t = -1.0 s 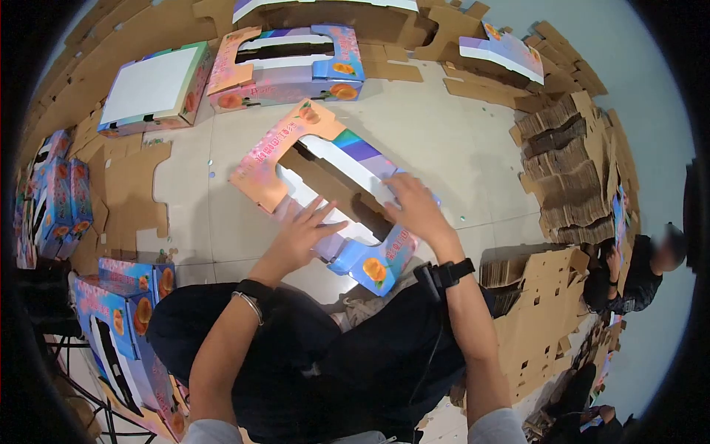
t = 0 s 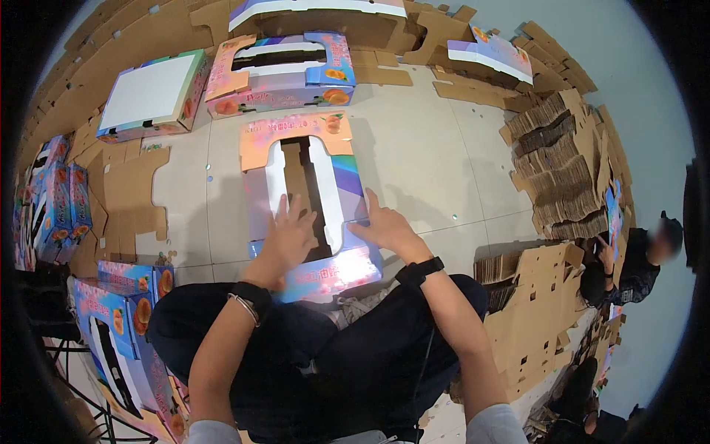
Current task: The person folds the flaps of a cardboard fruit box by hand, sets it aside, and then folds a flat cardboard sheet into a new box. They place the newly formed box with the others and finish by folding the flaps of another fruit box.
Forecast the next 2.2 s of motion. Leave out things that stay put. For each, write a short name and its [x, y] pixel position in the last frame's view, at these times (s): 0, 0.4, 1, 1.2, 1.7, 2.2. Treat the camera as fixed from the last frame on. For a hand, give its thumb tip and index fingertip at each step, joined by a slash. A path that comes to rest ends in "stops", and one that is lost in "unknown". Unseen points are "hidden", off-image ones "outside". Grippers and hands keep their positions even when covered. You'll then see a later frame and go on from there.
colorful cardboard fruit box: [307, 205] [301, 202] [303, 192] stops
left hand: [309, 240]/[311, 215] [320, 250]/[315, 228] [314, 234]/[316, 208] [319, 233]/[313, 212] [320, 236]/[310, 237] [319, 239]/[311, 238]
right hand: [352, 229]/[370, 199] [353, 220]/[357, 213] [350, 217]/[358, 207] [351, 219]/[356, 202] [517, 235]/[523, 225] [500, 256]/[515, 245]

